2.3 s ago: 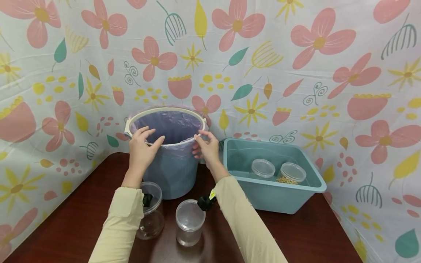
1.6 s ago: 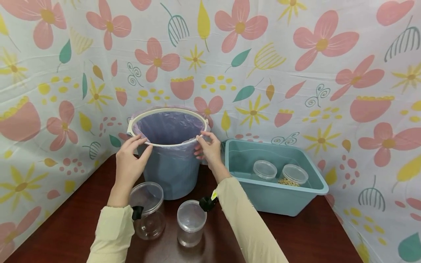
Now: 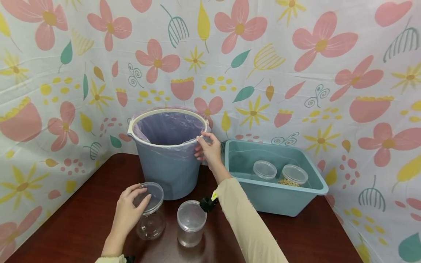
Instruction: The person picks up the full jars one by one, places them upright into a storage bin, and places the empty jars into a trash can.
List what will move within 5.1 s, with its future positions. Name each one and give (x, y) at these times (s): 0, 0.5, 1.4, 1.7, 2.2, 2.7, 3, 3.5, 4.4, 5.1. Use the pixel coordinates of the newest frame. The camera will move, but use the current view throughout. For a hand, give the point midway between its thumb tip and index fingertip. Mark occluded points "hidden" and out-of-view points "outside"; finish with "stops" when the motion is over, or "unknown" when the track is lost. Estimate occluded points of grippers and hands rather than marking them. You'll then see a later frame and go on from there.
large empty clear plastic jar with lid: (149, 210) (149, 211) (146, 207) (143, 197) (136, 179) (136, 154) (139, 140) (142, 115) (161, 127) hidden
left hand: (155, 193) (159, 197) (154, 192) (149, 183) (141, 166) (141, 139) (136, 117) (132, 98) (167, 120) (175, 139)

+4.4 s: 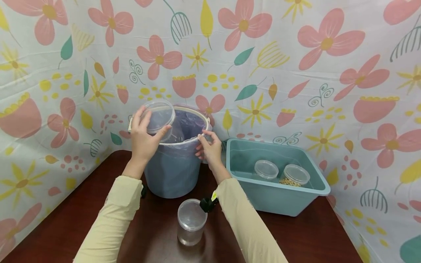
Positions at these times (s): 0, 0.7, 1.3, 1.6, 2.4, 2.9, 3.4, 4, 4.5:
left hand: (168, 118) (176, 138) (177, 147) (176, 160) (185, 190) (192, 200) (199, 206) (205, 214) (205, 213)

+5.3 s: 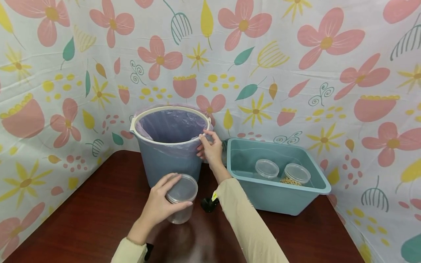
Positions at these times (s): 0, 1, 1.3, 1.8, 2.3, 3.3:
small empty clear plastic jar with lid: (181, 198) (170, 169) (168, 154) (164, 127) (166, 119) (189, 137)
left hand: (194, 190) (181, 159) (178, 143) (168, 116) (170, 114) (185, 132)

